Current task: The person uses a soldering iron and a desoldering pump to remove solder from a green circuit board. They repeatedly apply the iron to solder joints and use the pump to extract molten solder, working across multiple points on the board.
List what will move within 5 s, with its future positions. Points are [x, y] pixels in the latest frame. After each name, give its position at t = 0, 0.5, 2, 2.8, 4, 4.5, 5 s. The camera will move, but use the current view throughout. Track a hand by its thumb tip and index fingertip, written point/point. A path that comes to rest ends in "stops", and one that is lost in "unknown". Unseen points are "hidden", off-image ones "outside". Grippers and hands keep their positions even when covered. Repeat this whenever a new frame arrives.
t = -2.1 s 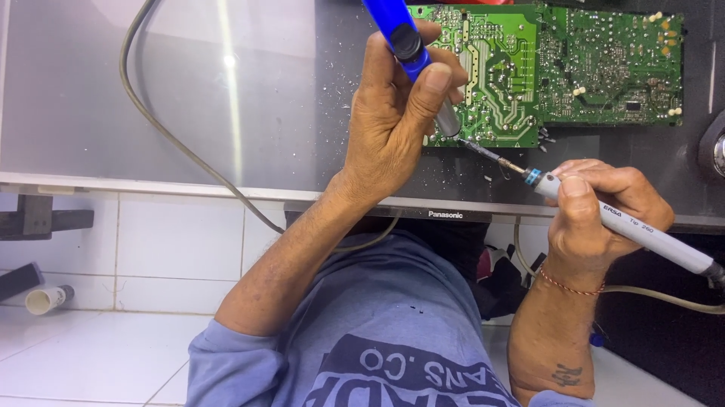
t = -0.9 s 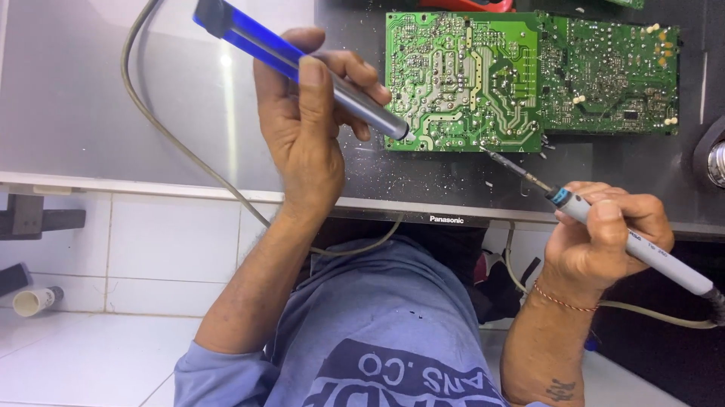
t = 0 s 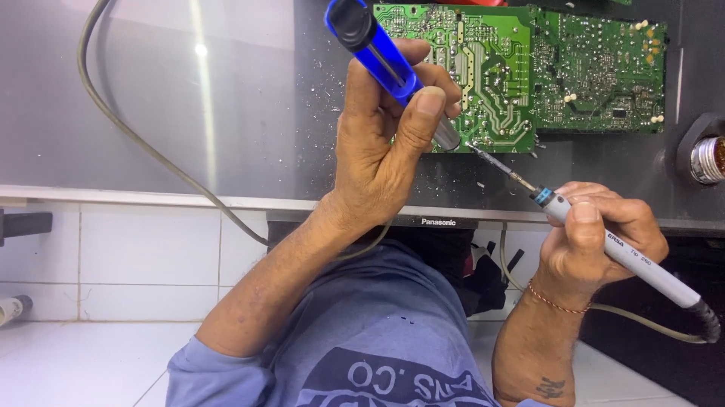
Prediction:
blue and silver desoldering pump: [401, 84] [400, 83] [330, 95] [334, 99] stops
grey soldering iron: [591, 228] [596, 229] [565, 229] [565, 228] [576, 185] [573, 202] [575, 199]
left hand: [429, 98]/[421, 53] [431, 98]/[422, 54] [354, 103]/[347, 68] [356, 107]/[345, 70] [355, 110]/[339, 69] stops
right hand: [580, 204]/[583, 213] [589, 208]/[596, 221] [553, 202]/[556, 211] [548, 203]/[552, 210] [569, 166]/[571, 176] [550, 191]/[562, 182] [557, 181]/[564, 180]

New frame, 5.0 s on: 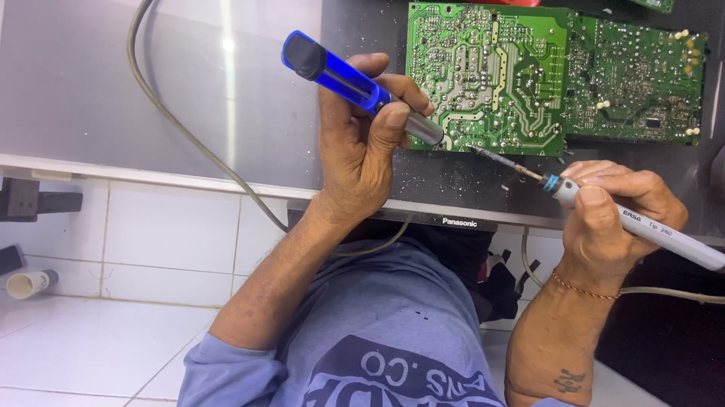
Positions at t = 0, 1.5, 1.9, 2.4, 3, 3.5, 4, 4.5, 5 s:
blue and silver desoldering pump: [369, 95] [368, 93] [367, 94] [360, 70] [416, 77] [415, 79] [413, 78] [391, 64] [279, 35]
grey soldering iron: [603, 207] [613, 176] [613, 166] [610, 166] [612, 171] [607, 188] [602, 207] [604, 209] [594, 203]
left hand: [395, 106]/[381, 66] [393, 105]/[380, 63] [393, 106]/[380, 65] [382, 80]/[376, 43] [440, 92]/[433, 48] [442, 91]/[434, 49] [441, 93]/[432, 52] [413, 69]/[411, 36] outside/[312, 54]
right hand: [586, 187]/[592, 187] [598, 160]/[597, 165] [599, 152]/[595, 149] [599, 148]/[594, 154] [605, 150]/[604, 160] [595, 166]/[599, 172] [581, 182]/[595, 184] [585, 183]/[597, 187] [580, 179]/[589, 186]

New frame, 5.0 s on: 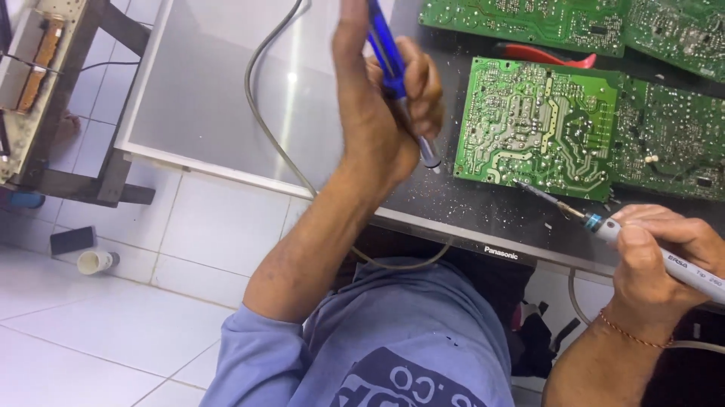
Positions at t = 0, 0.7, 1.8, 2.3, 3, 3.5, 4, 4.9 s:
blue and silver desoldering pump: [392, 77] [502, 101] [471, 121] [473, 125] [425, 129] [439, 132] [437, 133] [434, 135]
grey soldering iron: [640, 249] [648, 249] [650, 249] [651, 247] [647, 265] [649, 266] [637, 261] [630, 265]
left hand: [354, 21]/[409, 91] [521, 97]/[518, 71] [491, 127]/[476, 102] [492, 129]/[481, 109] [441, 132]/[432, 107] [454, 135]/[445, 109] [451, 136]/[443, 110] [447, 140]/[438, 113]
right hand: [627, 224]/[635, 232] [636, 220]/[643, 231] [636, 222]/[644, 229] [641, 223]/[644, 227] [634, 241]/[644, 245] [636, 240]/[643, 249] [623, 235]/[627, 238] [615, 241]/[620, 242]

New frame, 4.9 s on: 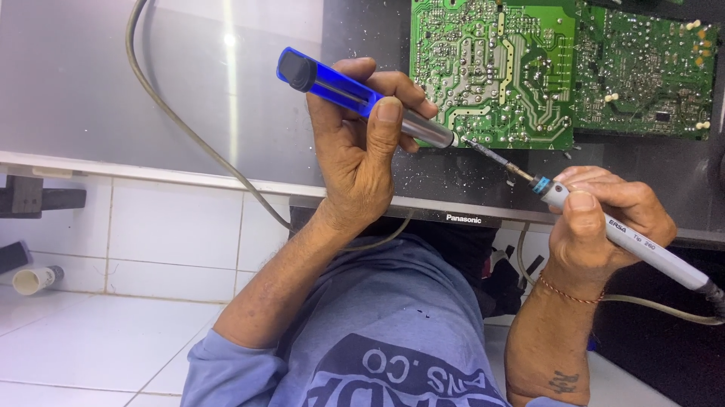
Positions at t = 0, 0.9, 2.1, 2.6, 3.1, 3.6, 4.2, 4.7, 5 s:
blue and silver desoldering pump: [366, 102] [368, 106] [368, 110] [370, 111] [369, 110] [360, 106] [372, 97] [362, 62] [367, 62]
grey soldering iron: [592, 218] [588, 231] [600, 205] [585, 231] [571, 242] [573, 242] [577, 246] stops
left hand: [382, 106]/[368, 72] [388, 113]/[371, 76] [390, 115]/[370, 78] [390, 115]/[370, 81] [392, 116]/[372, 82] [376, 108]/[358, 76] [395, 105]/[376, 60] [388, 69]/[372, 19] [396, 70]/[380, 23]
right hand: [577, 195]/[582, 195] [567, 203]/[579, 206] [592, 172]/[593, 190] [550, 201]/[564, 193] [538, 216]/[555, 205] [544, 213]/[557, 204] [548, 215]/[559, 205] stops

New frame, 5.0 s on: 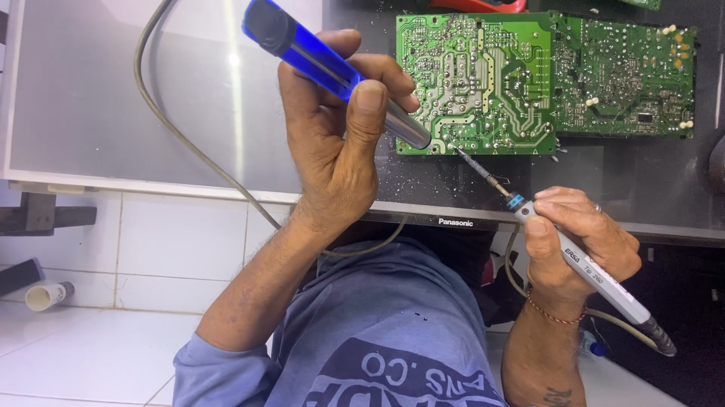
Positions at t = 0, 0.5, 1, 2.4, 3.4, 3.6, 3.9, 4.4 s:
blue and silver desoldering pump: [343, 80] [370, 96] [356, 87] [382, 64] [392, 69] [395, 76] [395, 76] [394, 84]
left hand: [368, 87]/[353, 47] [397, 107]/[381, 69] [378, 95]/[360, 56] [329, 1]/[416, 61] [428, 81]/[393, 27] [429, 88]/[402, 38] [431, 89]/[401, 41] [422, 93]/[398, 51]
right hand: [530, 218]/[542, 209] [541, 208]/[544, 205] [540, 212]/[546, 209] [543, 210]/[546, 205] stops

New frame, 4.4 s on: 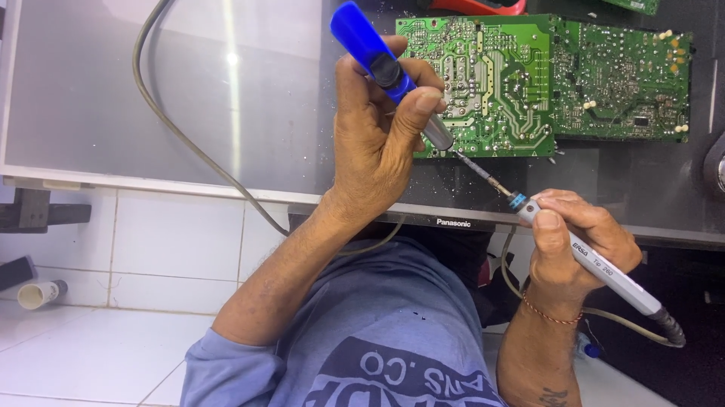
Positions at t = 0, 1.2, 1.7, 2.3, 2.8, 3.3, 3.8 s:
blue and silver desoldering pump: [397, 84] [339, 106] [362, 81] [369, 83] [351, 54] [365, 56] [348, 50]
grey soldering iron: [566, 240] [566, 236] [579, 213] stops
left hand: [425, 92]/[401, 51] [366, 111]/[344, 76] [401, 91]/[368, 37] [406, 94]/[376, 40] [353, 33]/[364, 17] outside/[387, 41] outside/[355, 28]
right hand: [543, 209]/[547, 202] [544, 210]/[552, 203] [553, 191]/[559, 179] [551, 191]/[560, 179] [548, 188]/[555, 176] [551, 179]/[559, 176] [546, 181]/[555, 176]

